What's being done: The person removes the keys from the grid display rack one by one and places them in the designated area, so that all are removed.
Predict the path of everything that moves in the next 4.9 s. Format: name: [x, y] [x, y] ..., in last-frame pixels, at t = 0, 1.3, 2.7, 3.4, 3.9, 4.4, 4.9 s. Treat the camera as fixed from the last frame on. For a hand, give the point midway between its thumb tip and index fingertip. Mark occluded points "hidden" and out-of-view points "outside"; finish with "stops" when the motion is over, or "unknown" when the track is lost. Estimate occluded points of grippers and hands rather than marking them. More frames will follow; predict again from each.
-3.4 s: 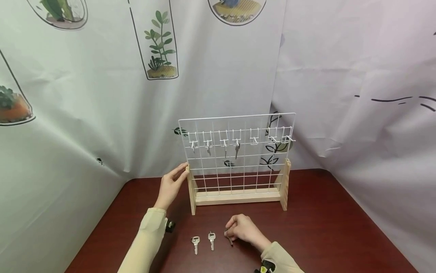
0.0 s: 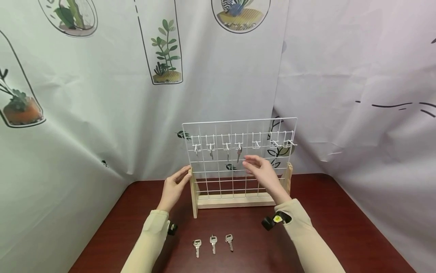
silver key: [239, 154] [239, 155] [247, 178] [252, 189] [250, 204] [247, 221] [246, 236]
right hand: [241, 161] [237, 157] [248, 178] [251, 188] [248, 203] [244, 221] [241, 234]

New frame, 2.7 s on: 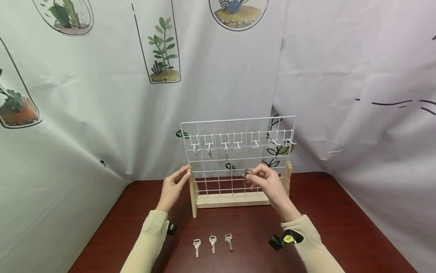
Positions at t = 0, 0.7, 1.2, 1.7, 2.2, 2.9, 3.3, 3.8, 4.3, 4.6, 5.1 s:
silver key: [246, 177] [251, 188] [249, 203] [247, 221] [245, 236] stops
right hand: [247, 178] [250, 187] [248, 203] [243, 220] [240, 234] [240, 238] stops

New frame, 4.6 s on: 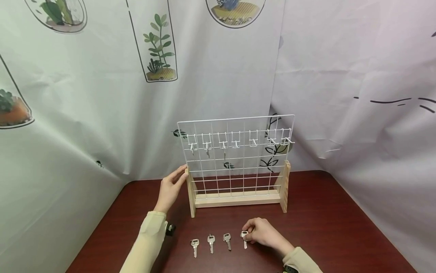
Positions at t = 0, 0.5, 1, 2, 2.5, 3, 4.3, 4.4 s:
right hand: [241, 241] [241, 241] [245, 235] [245, 197] [238, 170] [224, 154] [221, 152] [221, 153]

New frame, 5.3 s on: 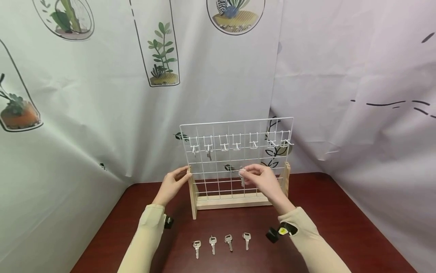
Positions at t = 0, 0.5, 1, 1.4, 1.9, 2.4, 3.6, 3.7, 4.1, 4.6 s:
silver key: [243, 177] [254, 188] [260, 199] [261, 211] [260, 227] [259, 231] [260, 238] stops
right hand: [238, 173] [249, 186] [256, 196] [257, 211] [257, 226] [257, 233] [260, 239] [261, 240] [261, 240] [262, 229]

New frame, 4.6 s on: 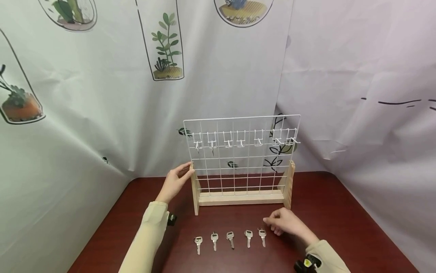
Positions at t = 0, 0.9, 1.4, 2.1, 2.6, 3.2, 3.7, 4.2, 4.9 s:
silver key: [213, 152] [213, 152] [213, 152] [213, 152] [212, 152] [215, 153] [215, 154] [215, 155] [234, 162]
right hand: [265, 227] [244, 173] [226, 162] [209, 153] [208, 151] [213, 151] [212, 152] [213, 153] [232, 159]

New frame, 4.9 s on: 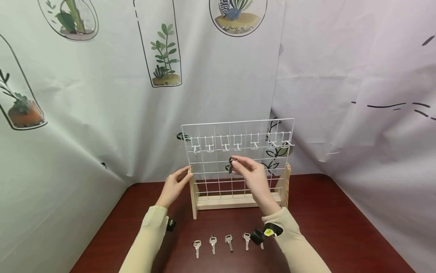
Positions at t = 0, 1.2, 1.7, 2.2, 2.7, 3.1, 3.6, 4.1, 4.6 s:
silver key: [231, 165] [274, 190] [275, 211] [274, 226] [274, 234] stops
right hand: [229, 161] [273, 187] [273, 209] [271, 225] [272, 234] stops

